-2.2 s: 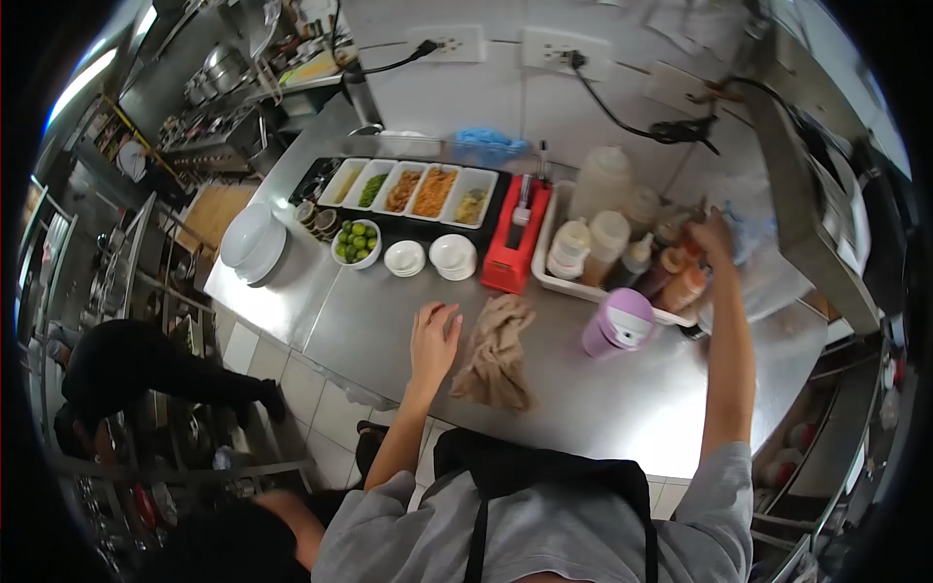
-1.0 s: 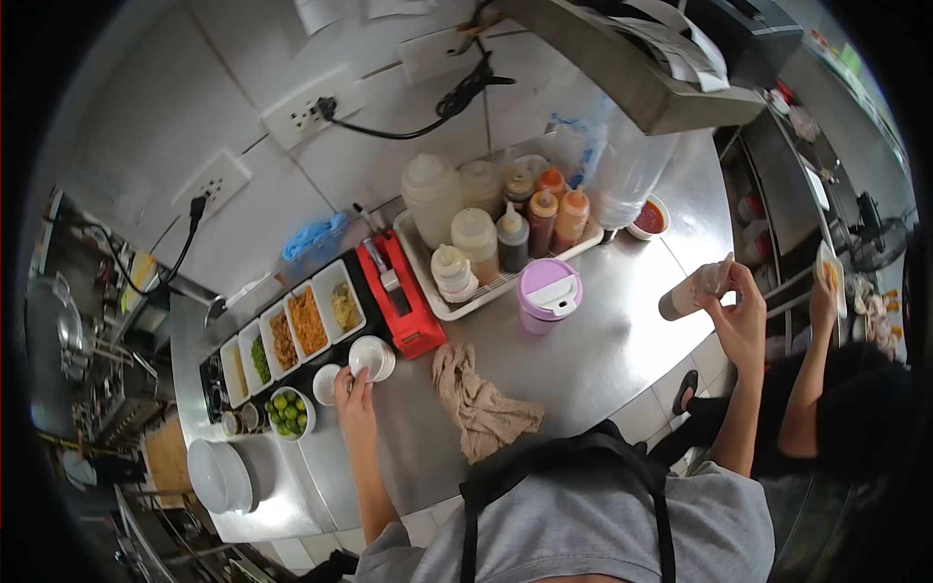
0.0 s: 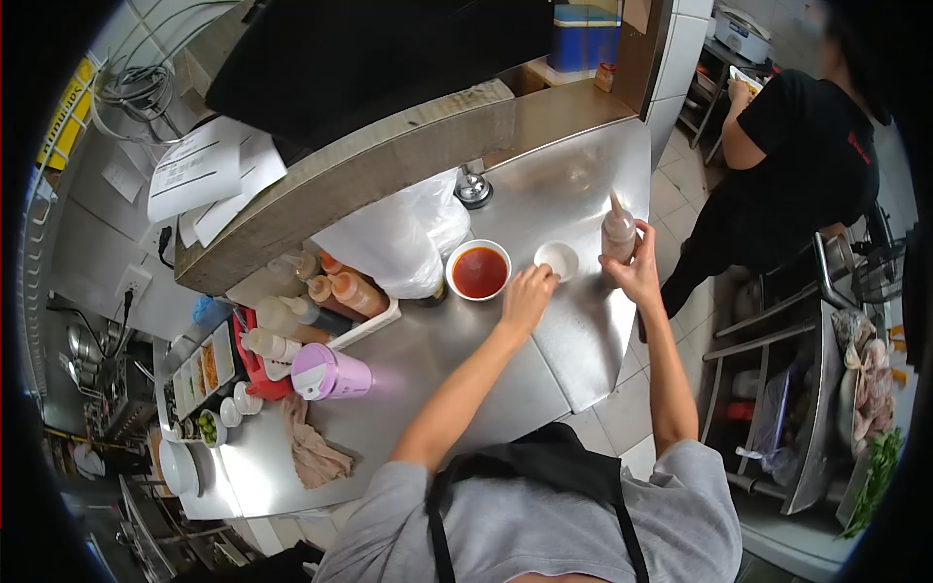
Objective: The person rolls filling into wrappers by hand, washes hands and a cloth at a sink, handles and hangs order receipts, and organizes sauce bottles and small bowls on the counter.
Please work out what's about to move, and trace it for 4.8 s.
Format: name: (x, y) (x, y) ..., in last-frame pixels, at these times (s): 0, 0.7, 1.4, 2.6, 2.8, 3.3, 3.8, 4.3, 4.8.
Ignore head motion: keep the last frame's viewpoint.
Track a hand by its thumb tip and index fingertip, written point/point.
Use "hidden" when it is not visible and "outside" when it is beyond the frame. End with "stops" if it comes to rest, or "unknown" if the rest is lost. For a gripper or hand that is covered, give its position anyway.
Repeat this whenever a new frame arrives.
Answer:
clear squeeze bottle of brown sauce: (618, 239) (602, 196) (601, 182) (263, 354) (222, 307) (302, 253) hidden hidden hidden
small white sauce bowl: (555, 262) (538, 219) stops
left hand: (553, 286)/(555, 281) (578, 298)/(579, 288) (543, 338)/(545, 327) (309, 442)/(287, 430) (309, 431)/(286, 423) (308, 430)/(285, 424) (308, 429)/(286, 424) (304, 432)/(282, 427) (254, 276)/(253, 261)
right hand: (603, 258)/(629, 220) (601, 201)/(583, 191) (596, 188)/(580, 183) (281, 376)/(239, 323) (248, 315)/(217, 280) (277, 237)/(279, 218) (278, 221)/(280, 207) (303, 228)/(303, 211) (426, 167)/(435, 156)

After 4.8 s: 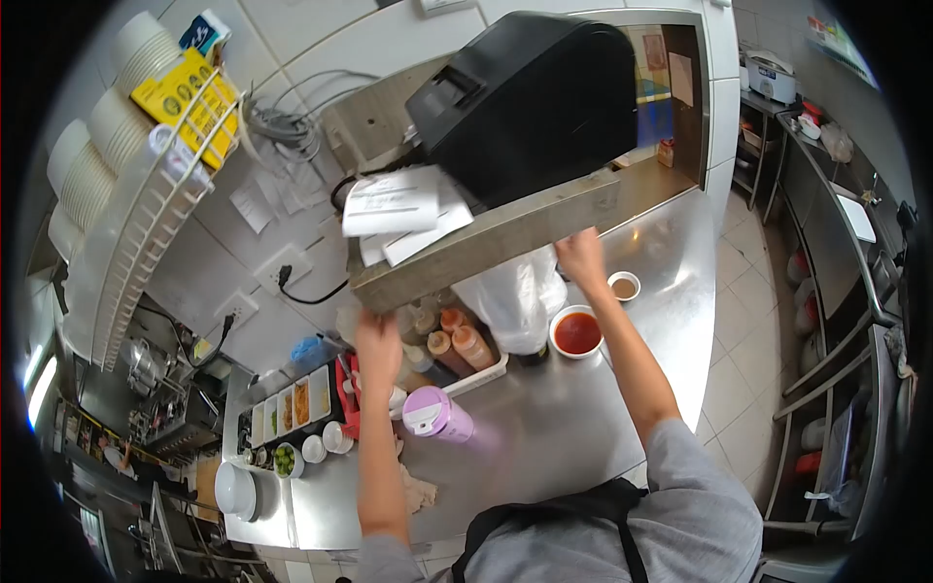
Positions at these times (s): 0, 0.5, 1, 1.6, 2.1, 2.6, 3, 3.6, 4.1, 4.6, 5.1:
translucent white plastic bag: (516, 299) (508, 312) (513, 312) (514, 319) (507, 315) (514, 298) stops
left hand: (391, 314)/(389, 302) (429, 294)/(422, 292) (429, 290)/(422, 287) (430, 291)/(422, 286) (425, 292)/(416, 286) (408, 291)/(402, 285) (401, 507)/(399, 492) (588, 545)/(607, 527) (579, 570)/(595, 559) (601, 476)/(603, 464) (610, 464)/(606, 456)
right hand: (540, 238)/(547, 229) (553, 256)/(558, 256) (550, 257)/(551, 229) (540, 279)/(540, 246) (533, 291)/(540, 255) (565, 280)/(583, 248) (658, 305)/(658, 295) (644, 404)/(645, 394) (681, 417)/(685, 408) (590, 29)/(586, 11) outside

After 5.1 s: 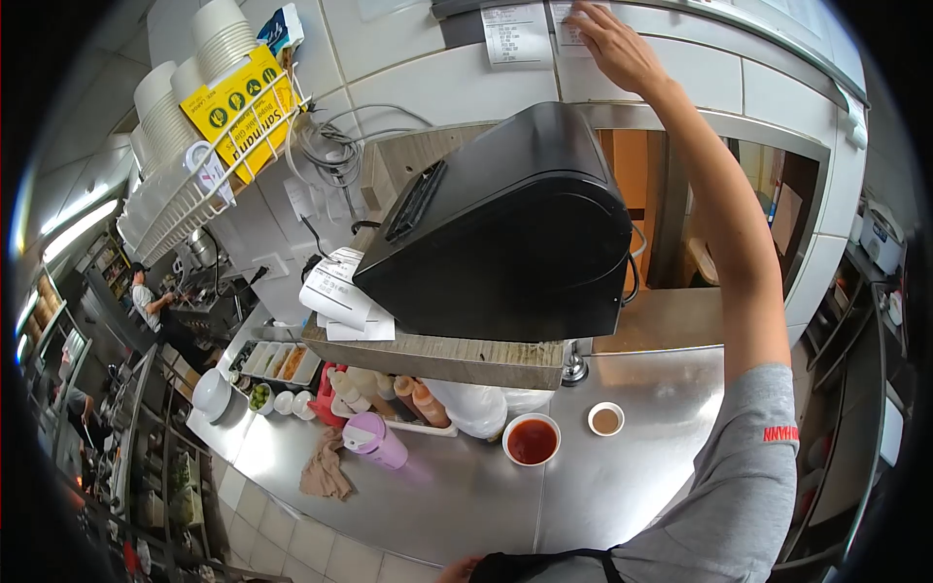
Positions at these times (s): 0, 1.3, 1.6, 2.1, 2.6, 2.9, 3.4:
small white sauce bowl: (305, 404) (305, 404) (305, 404) (305, 404) (305, 403) (295, 423) (496, 507)
squeeze bottle of dark red sauce: (408, 394) (408, 394) (408, 394) (404, 393) (388, 445) (496, 497) (559, 492)
left hand: (482, 563)/(487, 554) (379, 501)/(384, 500) (321, 475)/(327, 473) (288, 445)/(292, 442) (295, 415)/(295, 409) (285, 436)/(286, 431) (477, 520)/(478, 509)
right hand: (583, 34)/(571, 20) (504, 406)/(495, 406) (373, 394)/(366, 377) (391, 402)/(392, 379) (369, 457)/(384, 423) (486, 511)/(506, 480) (537, 500)/(566, 478)

